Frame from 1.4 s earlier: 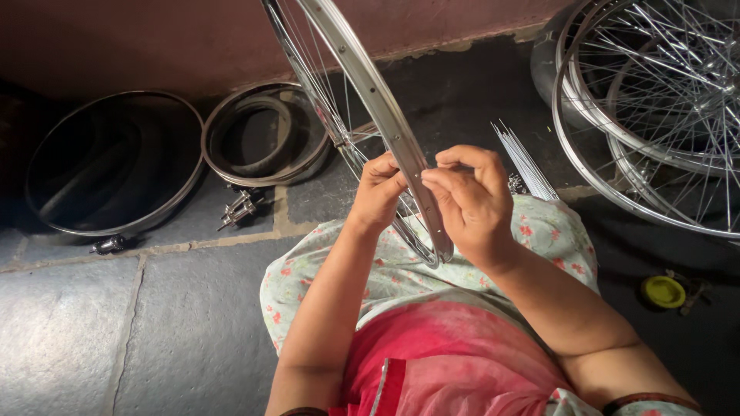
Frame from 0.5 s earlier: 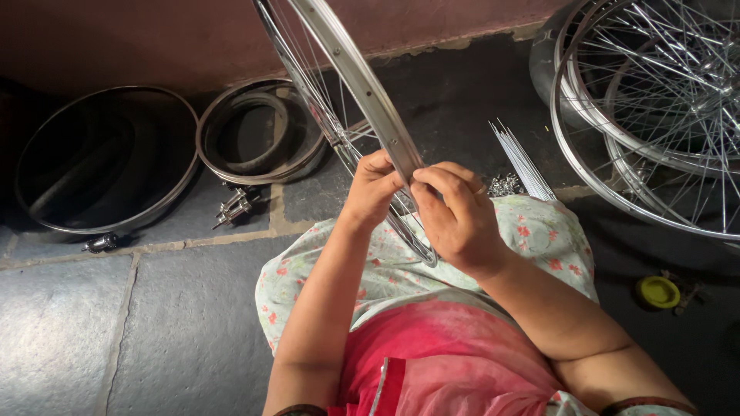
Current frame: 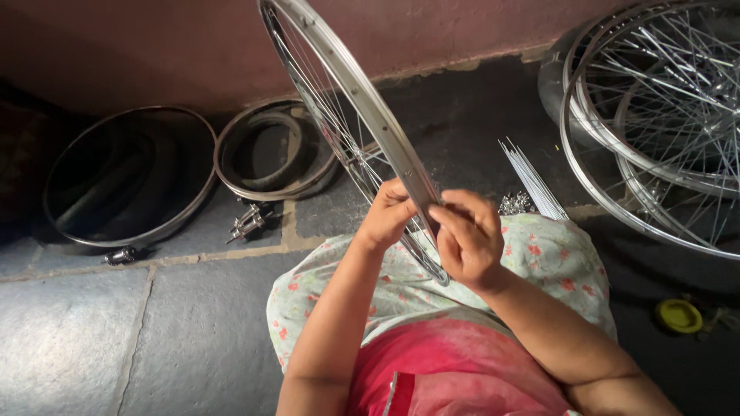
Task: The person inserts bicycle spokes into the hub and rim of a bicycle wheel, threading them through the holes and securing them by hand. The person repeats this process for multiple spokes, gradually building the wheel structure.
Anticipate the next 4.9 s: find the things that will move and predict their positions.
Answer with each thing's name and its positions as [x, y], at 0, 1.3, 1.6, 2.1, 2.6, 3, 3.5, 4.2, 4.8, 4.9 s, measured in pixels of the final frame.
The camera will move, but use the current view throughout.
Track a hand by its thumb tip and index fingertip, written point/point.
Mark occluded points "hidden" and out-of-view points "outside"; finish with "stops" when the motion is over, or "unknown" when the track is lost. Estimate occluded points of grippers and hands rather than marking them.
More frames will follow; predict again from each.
partly laced silver bicycle wheel: [362, 146] [332, 167] [325, 171] [319, 175] [329, 168] [322, 163] [320, 176] [325, 153] [324, 137] [327, 136]
left hand: [422, 204]/[430, 200] [404, 239]/[425, 237] [419, 261]/[423, 224] [419, 268]/[422, 229] [418, 280]/[414, 244] [418, 280]/[416, 241] [410, 297]/[423, 265] [321, 293]/[308, 250] [290, 289]/[259, 249] [298, 294]/[268, 256]
right hand: [445, 219]/[435, 207] [436, 269]/[446, 253] [438, 258]/[429, 228] [415, 260]/[389, 227] [410, 253]/[397, 237] [396, 265]/[385, 251] [314, 44]/[277, 28] [484, 141]/[476, 133] [539, 190]/[541, 182] [545, 184]/[548, 179]

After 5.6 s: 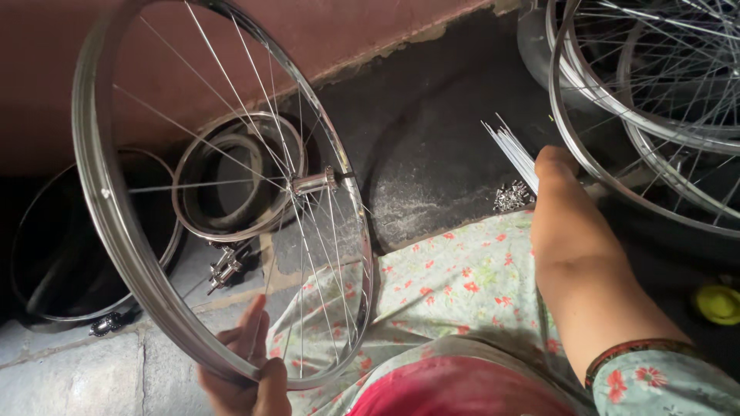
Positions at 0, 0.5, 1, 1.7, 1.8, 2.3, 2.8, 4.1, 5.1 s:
partly laced silver bicycle wheel: [277, 185] [271, 212] [282, 196] [280, 194] [280, 193] [286, 191] [322, 184] [299, 199] [302, 193]
thin steel spoke: hidden hidden [454, 117] [425, 148] [425, 149] [417, 152] [386, 165] [266, 193] [275, 185]
left hand: [268, 361]/[237, 334] [269, 393]/[228, 369] [248, 368]/[204, 331] [228, 351]/[187, 320] [231, 353]/[187, 320] [244, 360]/[198, 320] [310, 356]/[270, 316] [161, 184]/[173, 183] [179, 187]/[183, 162]
right hand: [541, 162]/[545, 160] [528, 149]/[526, 143] [459, 128]/[454, 119] [427, 144]/[415, 149] [427, 145]/[414, 150] [419, 150]/[409, 152] [381, 175]/[372, 164] [367, 193]/[356, 170] [362, 198]/[352, 179]

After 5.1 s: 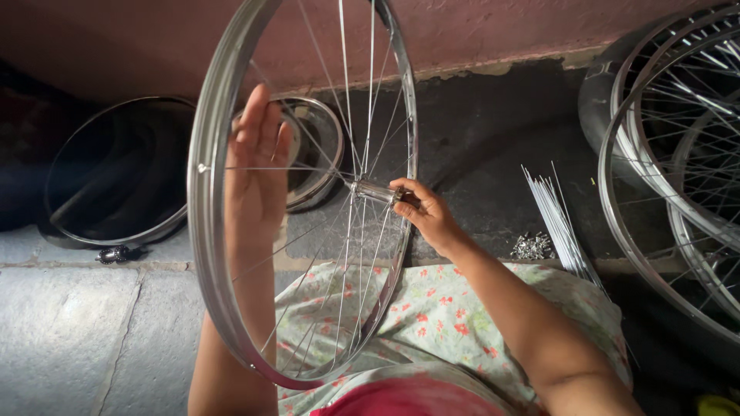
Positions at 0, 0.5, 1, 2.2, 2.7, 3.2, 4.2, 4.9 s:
partly laced silver bicycle wheel: [341, 185] [341, 190] [345, 192] [322, 198] [316, 196] [311, 212] [330, 212] [326, 210]
thin steel spoke: [318, 170] [308, 235] [322, 207] hidden hidden hidden hidden hidden
left hand: [237, 146]/[247, 124] [180, 300]/[240, 242] [249, 295]/[272, 206] [262, 359]/[255, 325] [258, 340]/[253, 302] [303, 320]/[303, 290] [396, 323]/[390, 299] [388, 289]/[386, 282]
right hand: [393, 206]/[388, 186] [396, 199]/[394, 197] [401, 196]/[398, 191] [527, 234]/[533, 234] [522, 203]/[526, 201] [570, 323]/[570, 326] [380, 383]/[377, 376] [371, 398]/[374, 394]

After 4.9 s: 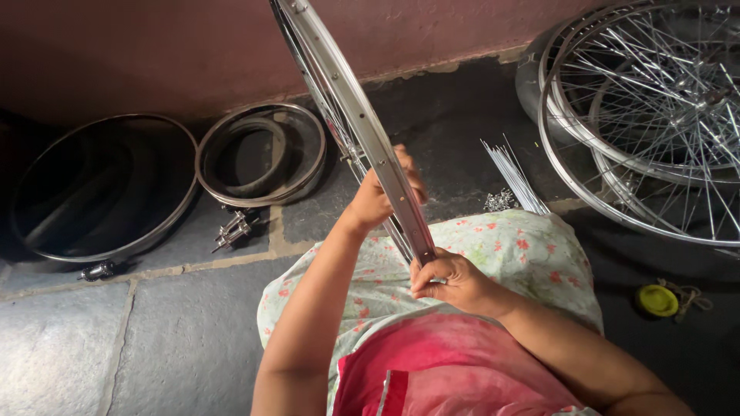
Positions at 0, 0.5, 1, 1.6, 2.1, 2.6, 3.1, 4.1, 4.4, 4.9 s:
small silver spoke nipple: [437, 281] [469, 235] [411, 197] hidden hidden hidden [416, 196] hidden hidden hidden
left hand: [421, 199]/[417, 196] [405, 197]/[407, 196] [403, 197]/[409, 190] [404, 191]/[408, 188] [399, 192]/[405, 187] [398, 191]/[404, 187] [407, 192]/[413, 188] [405, 199]/[413, 188] [408, 196]/[417, 194] [409, 197]/[418, 200]
right hand: [415, 297]/[418, 291] [456, 245]/[457, 236] [419, 203]/[412, 193] [411, 201]/[411, 193] [406, 200]/[406, 192] [408, 200]/[401, 187] [422, 195]/[422, 189] [415, 210]/[412, 199] [431, 221]/[423, 199] [432, 227]/[438, 199]

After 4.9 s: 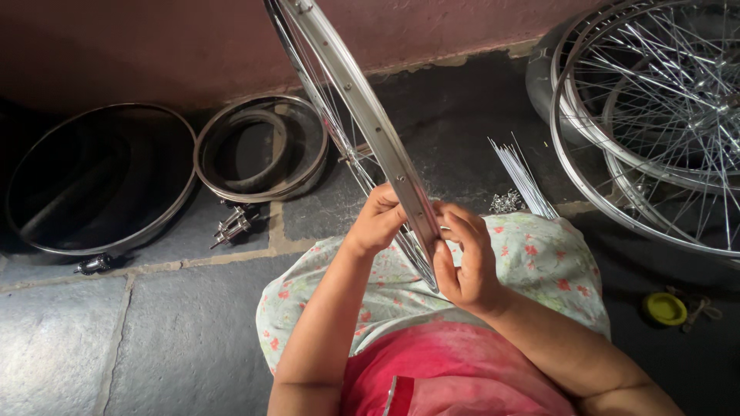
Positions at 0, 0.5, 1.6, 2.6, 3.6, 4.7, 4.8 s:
partly laced silver bicycle wheel: [363, 146] [366, 143] [365, 143] [360, 145] [338, 146] [357, 141] [357, 138]
left hand: [415, 206]/[424, 208] [417, 205]/[428, 204] [421, 208]/[431, 206] [412, 215]/[423, 206] [354, 219]/[296, 191] [323, 279]/[298, 230] [320, 273]/[293, 226]
right hand: [440, 240]/[448, 212] [437, 203]/[435, 179] [347, 26]/outside [430, 188]/[428, 137] [363, 309]/[356, 275] [530, 192]/[535, 188] [530, 192]/[534, 189]

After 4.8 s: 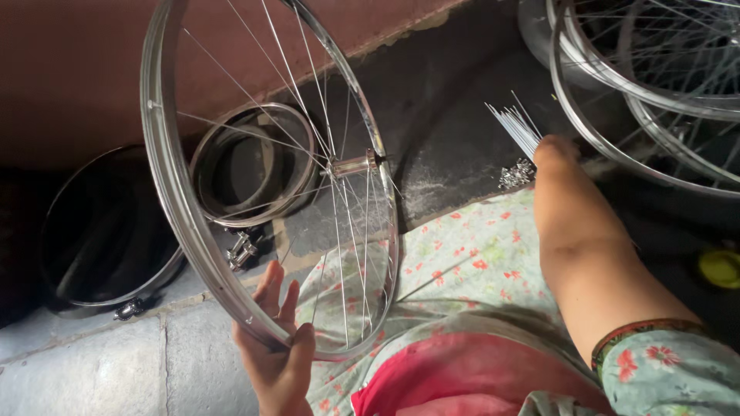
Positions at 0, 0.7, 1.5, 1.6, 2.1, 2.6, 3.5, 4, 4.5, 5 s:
partly laced silver bicycle wheel: [314, 166] [312, 159] [305, 157] [305, 156] [302, 155] [302, 155] [308, 155] [325, 146] [329, 153] [320, 163]
thin steel spoke: hidden hidden [445, 108] [444, 112] [448, 113] [443, 115] [417, 115] [345, 150] [352, 155] [313, 189]
left hand: [303, 328]/[262, 284] [296, 319]/[258, 276] [259, 294]/[218, 248] [255, 295]/[214, 249] [252, 296]/[210, 250] [252, 297]/[211, 250] [268, 298]/[224, 250] [285, 284]/[232, 233] [287, 170]/[292, 163] [239, 223]/[244, 221]
right hand: [543, 158]/[549, 152] [522, 125]/[518, 122] [509, 82]/[493, 92] [510, 83]/[494, 93] [512, 82]/[494, 93] [506, 85]/[487, 96] [460, 88]/[448, 98] [379, 147]/[373, 134] [387, 147]/[381, 122] [380, 155]/[371, 137]

